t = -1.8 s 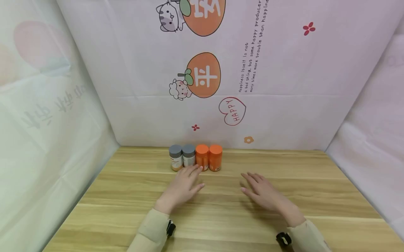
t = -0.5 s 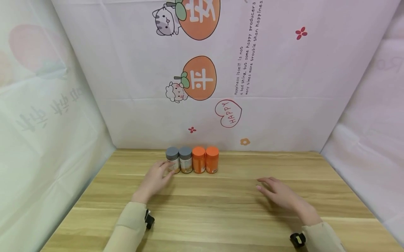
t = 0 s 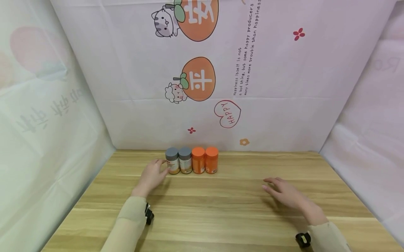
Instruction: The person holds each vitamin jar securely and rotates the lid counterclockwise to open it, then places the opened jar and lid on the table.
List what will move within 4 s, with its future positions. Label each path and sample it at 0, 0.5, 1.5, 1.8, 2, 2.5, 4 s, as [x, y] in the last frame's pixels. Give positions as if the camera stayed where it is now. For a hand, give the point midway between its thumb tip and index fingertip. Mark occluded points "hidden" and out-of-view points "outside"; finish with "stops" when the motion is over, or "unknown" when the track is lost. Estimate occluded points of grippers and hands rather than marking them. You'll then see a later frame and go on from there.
white-labeled vitamin jar: [173, 165] [173, 165] [173, 164] [173, 165] [173, 166] [171, 167] [185, 172]
gray jar lid: [172, 153] [172, 153] [172, 153] [171, 153] [171, 154] [170, 155] [190, 163]
left hand: [172, 164] [174, 164] [178, 162] [179, 162] [178, 163] [177, 164] [190, 174]
right hand: [268, 182] [275, 182] [281, 183] [280, 183] [278, 182] [272, 182] [250, 179]

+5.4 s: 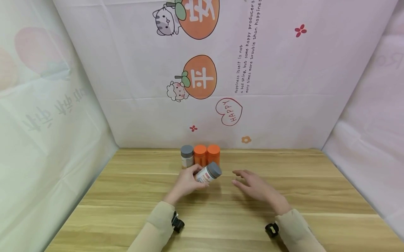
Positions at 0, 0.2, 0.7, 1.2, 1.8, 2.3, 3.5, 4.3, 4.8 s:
white-labeled vitamin jar: [204, 176] [206, 177] [211, 179] [214, 181] [217, 184] [217, 185] [218, 188] stops
gray jar lid: [214, 169] [217, 170] [221, 173] [224, 174] [227, 177] [228, 178] [229, 181] stops
left hand: [211, 179] [213, 179] [216, 182] [220, 183] [222, 187] [223, 187] [225, 192] stops
right hand: [237, 176] [235, 176] [232, 173] [228, 173] [225, 173] [227, 176] stops

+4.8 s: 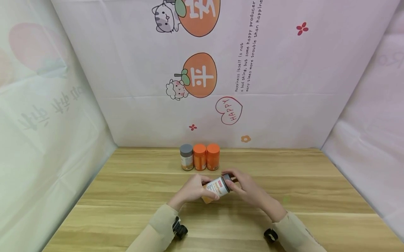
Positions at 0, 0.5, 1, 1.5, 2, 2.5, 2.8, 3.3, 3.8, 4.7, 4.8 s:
right hand: [227, 178] [227, 174] [228, 176] [228, 178] [228, 179] [229, 182] [230, 184] [231, 187] [229, 176] [231, 179] [231, 179]

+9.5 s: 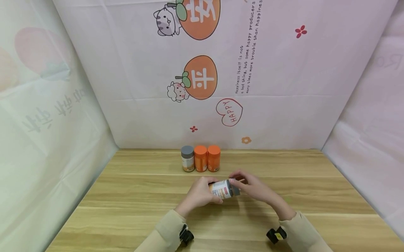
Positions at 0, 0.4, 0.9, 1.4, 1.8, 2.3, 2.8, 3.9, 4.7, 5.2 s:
right hand: [234, 180] [235, 183] [234, 182] [234, 184] [234, 186] [235, 180] [235, 181] [235, 185] [236, 188] [234, 178]

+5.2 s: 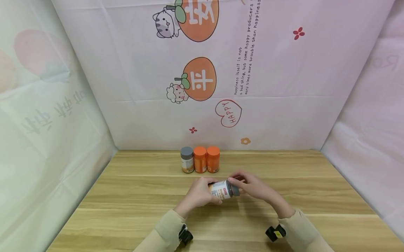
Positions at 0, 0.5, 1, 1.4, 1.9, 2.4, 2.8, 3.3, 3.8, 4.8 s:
right hand: [233, 179] [233, 183] [232, 184] [233, 186] [233, 188] [232, 184] [233, 181] [233, 182] [233, 185] [235, 182]

